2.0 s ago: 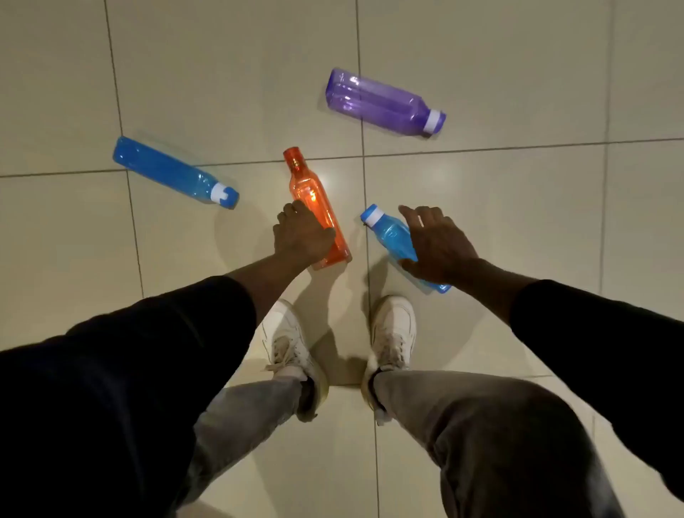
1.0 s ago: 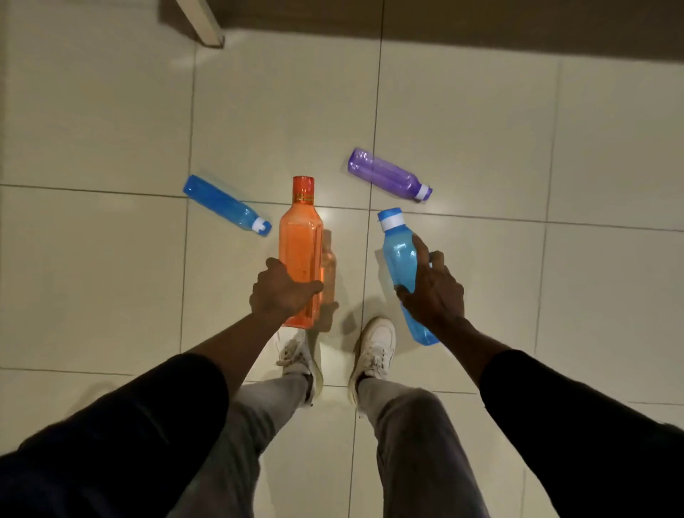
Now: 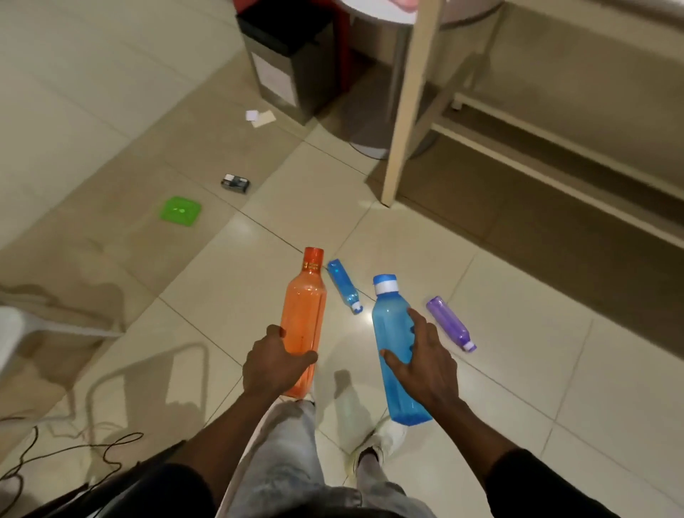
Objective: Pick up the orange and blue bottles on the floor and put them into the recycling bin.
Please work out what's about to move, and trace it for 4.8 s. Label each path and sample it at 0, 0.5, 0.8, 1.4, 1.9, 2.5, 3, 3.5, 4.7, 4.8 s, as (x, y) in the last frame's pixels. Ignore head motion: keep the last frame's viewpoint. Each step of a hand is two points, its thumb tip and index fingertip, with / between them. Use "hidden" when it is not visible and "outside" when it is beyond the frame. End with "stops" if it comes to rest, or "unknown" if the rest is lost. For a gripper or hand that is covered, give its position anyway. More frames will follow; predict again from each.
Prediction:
orange plastic bottle: (303, 320) (235, 287) (221, 262) (207, 183) (218, 117) (244, 74) (261, 60) (275, 54) (288, 59) (288, 59)
blue plastic bottle with white-banded cap: (399, 350) (341, 291) (317, 261) (290, 187) (288, 136) (302, 101) (312, 82) (317, 73) (308, 73) (308, 73)
left hand: (318, 351)/(283, 333) (211, 285)/(182, 279) (187, 245)/(163, 242) (178, 122)/(158, 127) (180, 27)/(170, 44) outside outside outside (264, 1)/outside (264, 2)/outside
right hand: (384, 349)/(412, 314) (276, 265)/(303, 231) (242, 218)/(270, 188) (225, 102)/(247, 84) (221, 29)/(243, 18) outside outside outside outside/(300, 1) outside/(298, 1)

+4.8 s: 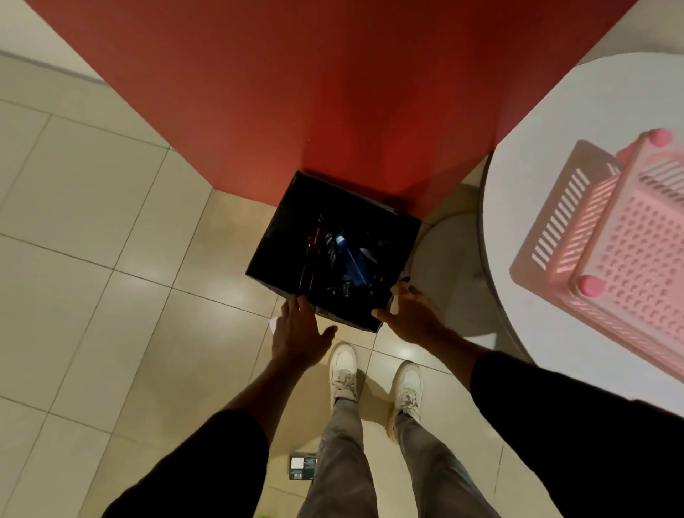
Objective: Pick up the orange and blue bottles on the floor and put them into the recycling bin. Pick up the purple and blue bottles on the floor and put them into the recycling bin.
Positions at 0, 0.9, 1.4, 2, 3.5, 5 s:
left hand: (335, 330)/(306, 297) (469, 451)/(492, 388) outside outside outside outside
right hand: (374, 310)/(394, 290) (546, 506)/(578, 487) outside outside outside outside

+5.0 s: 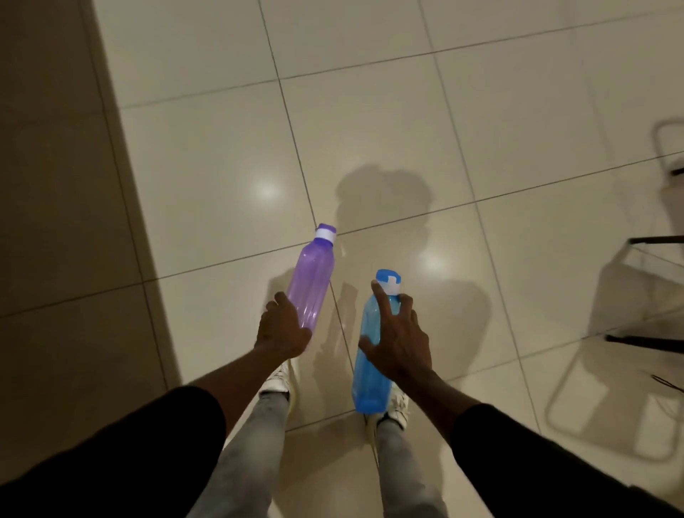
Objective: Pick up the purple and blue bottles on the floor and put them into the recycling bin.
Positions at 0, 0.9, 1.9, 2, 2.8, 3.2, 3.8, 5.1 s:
purple plastic bottle: (311, 280) (165, 454) outside outside outside outside outside outside
blue plastic bottle with blue-and-white flip cap: (376, 342) (382, 436) outside outside outside outside outside outside
left hand: (308, 330)/(283, 305) outside outside outside outside outside outside outside
right hand: (359, 336)/(378, 285) (353, 462)/(335, 354) outside outside unknown

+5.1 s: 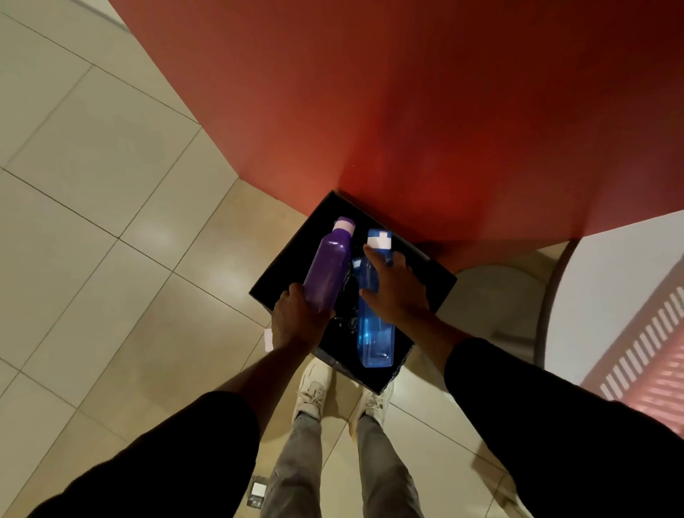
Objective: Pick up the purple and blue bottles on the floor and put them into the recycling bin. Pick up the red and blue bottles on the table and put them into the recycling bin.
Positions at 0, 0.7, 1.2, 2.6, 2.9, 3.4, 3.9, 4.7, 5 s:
purple plastic bottle: (328, 269) (321, 289) stops
left hand: (333, 312)/(307, 291) (333, 387)/(331, 324) (363, 456)/(384, 375) outside outside outside outside unknown
right hand: (360, 290)/(368, 246) (376, 380)/(399, 334) (426, 466)/(489, 426) outside outside outside outside unknown

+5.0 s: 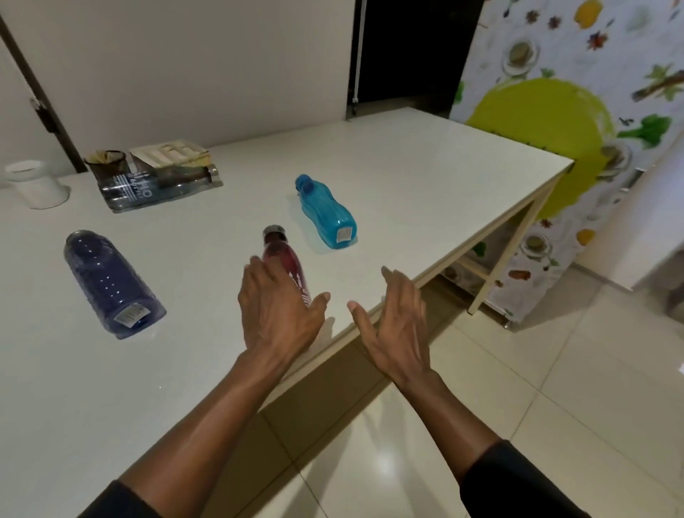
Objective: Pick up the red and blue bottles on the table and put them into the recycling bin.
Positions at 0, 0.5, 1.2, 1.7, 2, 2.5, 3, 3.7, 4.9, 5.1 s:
dark red bottle with silver cap and white lettering: (284, 267) (285, 267) (249, 277) (51, 432) outside hidden hidden hidden hidden hidden
curvy turquoise-blue bottle: (326, 213) (322, 209) (305, 221) (179, 287) (24, 470) outside outside outside outside outside
left hand: (325, 295)/(268, 262) (311, 287)/(265, 272) (275, 288)/(217, 285) (145, 431)/outside outside unknown
right hand: (354, 295)/(384, 265) (318, 218)/(341, 188) (307, 231)/(327, 208) (210, 335)/(226, 277) outside/(55, 504) unknown

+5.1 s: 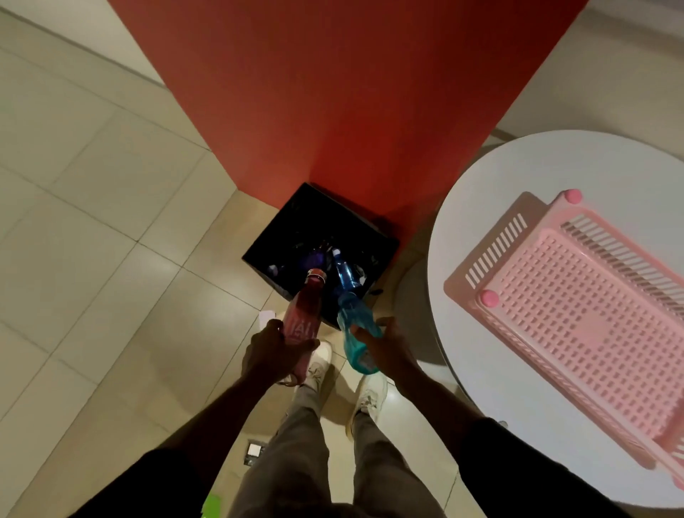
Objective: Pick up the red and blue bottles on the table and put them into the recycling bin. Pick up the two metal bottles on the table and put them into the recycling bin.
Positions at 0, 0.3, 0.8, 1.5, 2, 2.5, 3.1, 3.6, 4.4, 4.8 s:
dark red bottle with silver cap and white lettering: (302, 320) (309, 283) (318, 244) hidden hidden hidden hidden hidden hidden hidden
curvy turquoise-blue bottle: (359, 331) (349, 304) (345, 266) (338, 270) (338, 270) hidden hidden hidden hidden hidden
left hand: (317, 341)/(284, 327) (319, 299)/(299, 280) (325, 261)/(300, 244) (319, 329)/(325, 294) (388, 368)/(418, 323) outside/(580, 505) outside outside outside unknown
right hand: (351, 325)/(374, 323) (337, 293)/(356, 298) (321, 282)/(343, 272) (345, 341)/(374, 315) (400, 380)/(453, 370) outside outside outside unknown

